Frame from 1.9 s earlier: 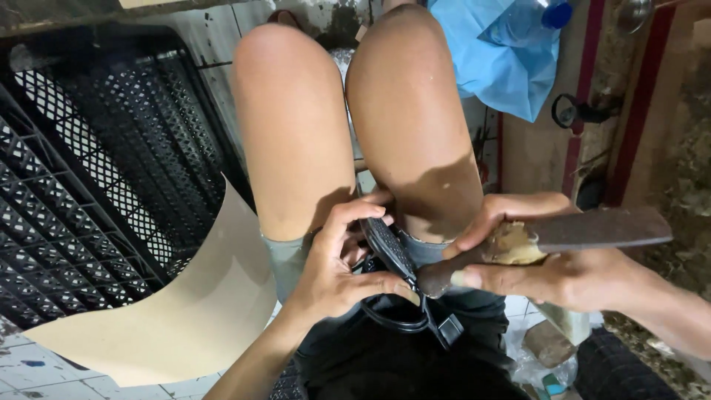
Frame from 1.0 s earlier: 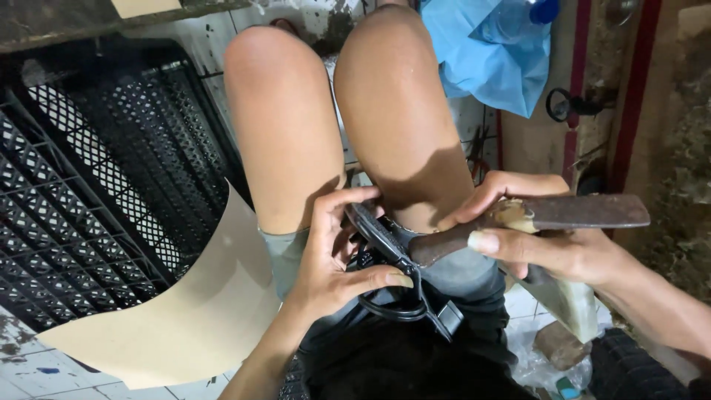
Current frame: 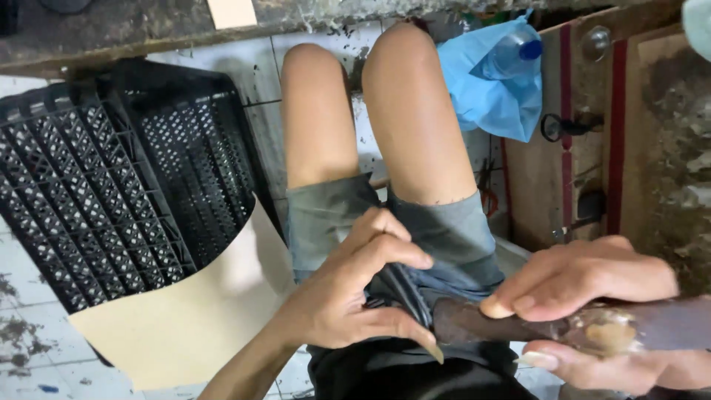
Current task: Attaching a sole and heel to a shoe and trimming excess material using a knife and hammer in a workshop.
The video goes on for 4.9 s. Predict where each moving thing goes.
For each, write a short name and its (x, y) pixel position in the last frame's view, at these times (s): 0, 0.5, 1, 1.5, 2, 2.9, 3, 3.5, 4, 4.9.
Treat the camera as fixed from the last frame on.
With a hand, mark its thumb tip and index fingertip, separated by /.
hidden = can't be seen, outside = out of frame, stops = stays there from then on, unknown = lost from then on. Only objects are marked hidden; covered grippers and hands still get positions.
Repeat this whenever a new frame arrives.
black heeled sandal: (404, 296) (405, 337) (416, 348) (460, 328) (392, 228) (385, 226) stops
rusty cobbler's hammer: (600, 329) (581, 362) (564, 340) (585, 382) (478, 334) (506, 288) (501, 264) (512, 285) (502, 265) (474, 212)
left hand: (423, 336)/(427, 258) (419, 371)/(421, 309) (421, 364)/(434, 326) (479, 367)/(472, 313) (415, 292)/(409, 245) (413, 293)/(402, 244) (416, 291)/(394, 246) (402, 280)/(395, 237) (411, 281)/(398, 241) (401, 265)/(400, 226)
right hand: (520, 344)/(513, 303) (521, 367)/(503, 335) (499, 362)/(490, 329) (499, 393)/(510, 320) (433, 328)/(455, 303) (462, 295)/(465, 280) (465, 280)/(463, 265) (467, 297)/(466, 270) (458, 286)/(455, 262) (440, 235)/(437, 223)

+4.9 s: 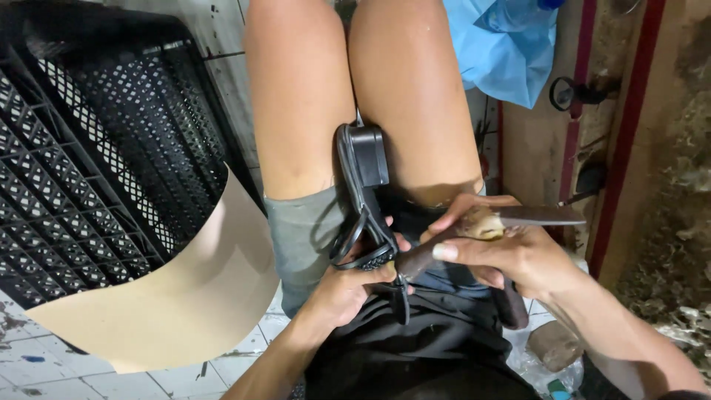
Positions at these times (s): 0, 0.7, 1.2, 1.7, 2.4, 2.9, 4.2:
black heeled sandal: (372, 220) (392, 242) (395, 238) (396, 235) (401, 235) (396, 232) (404, 236)
rusty cobbler's hammer: (484, 226) (485, 322) (530, 284) (509, 286) (506, 246) (509, 243) (472, 308)
left hand: (394, 272)/(392, 222) (372, 279)/(362, 202) (400, 294)/(378, 184) (407, 285)/(376, 183) (407, 281)/(387, 182) (408, 279)/(389, 184) (414, 287)/(376, 179)
right hand: (443, 253)/(439, 236) (435, 318)/(440, 289) (479, 296)/(481, 269) (452, 297)/(455, 276) (460, 271)/(457, 254) (453, 259)/(454, 233) (420, 316)/(435, 274)

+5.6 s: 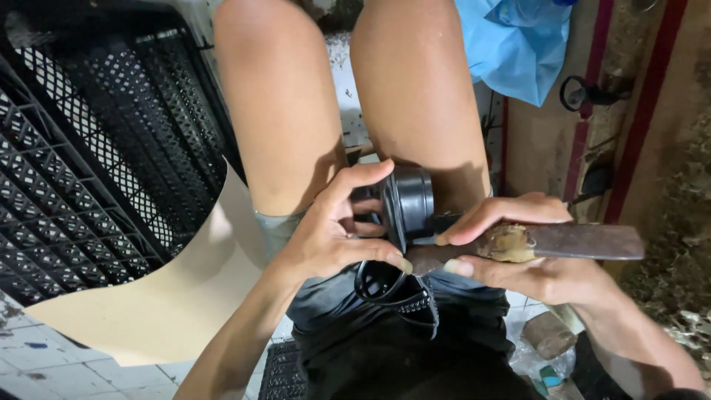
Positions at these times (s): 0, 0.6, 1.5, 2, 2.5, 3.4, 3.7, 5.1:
black heeled sandal: (402, 242) (395, 249) (410, 224) (412, 271) outside outside outside outside
rusty cobbler's hammer: (513, 242) (531, 285) (535, 183) (688, 317) outside outside outside outside
left hand: (395, 256)/(386, 169) (369, 245)/(381, 172) (395, 182)/(390, 147) (445, 303)/(427, 228) outside outside outside outside
right hand: (453, 267)/(451, 245) (475, 291)/(474, 258) (457, 192)/(467, 169) (560, 293)/(577, 236) outside outside outside outside

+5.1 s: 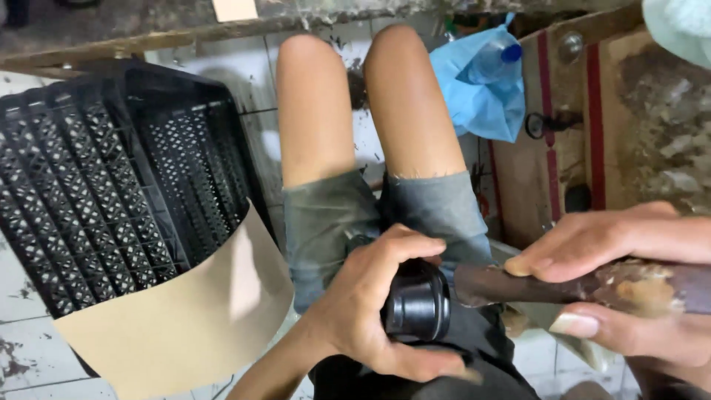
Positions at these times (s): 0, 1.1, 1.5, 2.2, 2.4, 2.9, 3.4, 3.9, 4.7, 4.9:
black heeled sandal: (413, 298) (403, 227) (383, 217) (393, 210) (391, 208) (394, 208) (393, 209) (395, 212) (392, 225) (384, 217)
rusty cobbler's hammer: (628, 289) (545, 308) (603, 248) (476, 154) (479, 151) (473, 167) (469, 187) (466, 211) (477, 241) (464, 238)
left hand: (455, 358)/(433, 246) (377, 208)/(406, 194) (374, 173)/(412, 189) (363, 107)/(402, 145) (360, 105)/(401, 139) (363, 107)/(401, 137) (363, 112)/(398, 140) (362, 113)/(400, 137) (395, 223)/(391, 141) (397, 215)/(391, 134)
right hand: (555, 312)/(531, 275) (453, 287)/(463, 269) (538, 264)/(512, 234) (430, 149)/(428, 147) (432, 142)/(432, 139) (431, 159)/(428, 151) (434, 182)/(430, 173) (433, 200)/(428, 187) (442, 232)/(439, 220) (436, 226)/(432, 215)

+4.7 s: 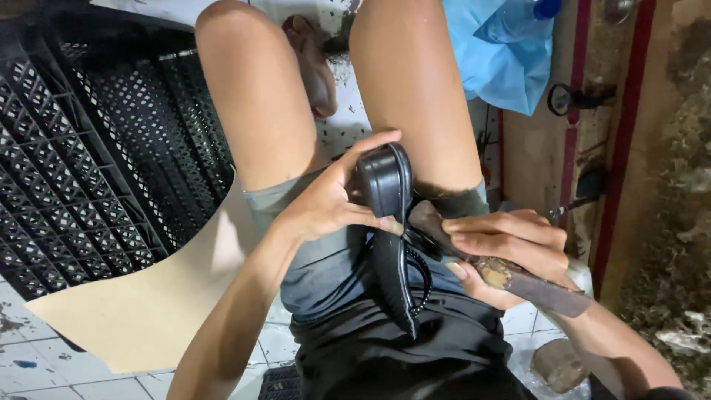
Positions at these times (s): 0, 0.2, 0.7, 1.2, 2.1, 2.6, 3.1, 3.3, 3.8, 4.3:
black heeled sandal: (394, 239) (386, 230) (384, 226) (388, 229) (391, 228) (392, 228) (393, 233) (392, 230) stops
rusty cobbler's hammer: (497, 272) (479, 264) (477, 260) (486, 261) (484, 266) (484, 265) (497, 288) (492, 273) (491, 254) (489, 246)
right hand: (454, 256)/(452, 241) (446, 245)/(443, 232) (442, 238)/(440, 228) (445, 248)/(443, 233) (441, 256)/(437, 244) (442, 257)/(438, 246) (451, 280)/(452, 262) (450, 264)/(452, 249) (444, 244)/(447, 235) (441, 236)/(443, 230)

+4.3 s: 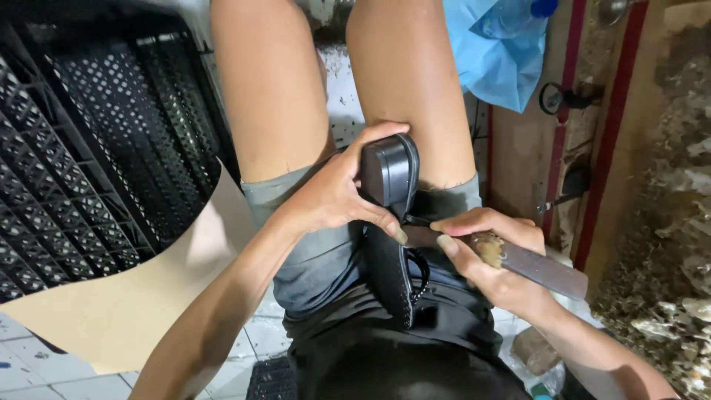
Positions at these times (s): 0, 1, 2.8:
rusty cobbler's hammer: (490, 249) (507, 277) hidden
left hand: (399, 236)/(404, 127) (411, 268)/(397, 142) (380, 214)/(381, 199)
right hand: (443, 238)/(444, 232) (451, 272)/(452, 256) unknown

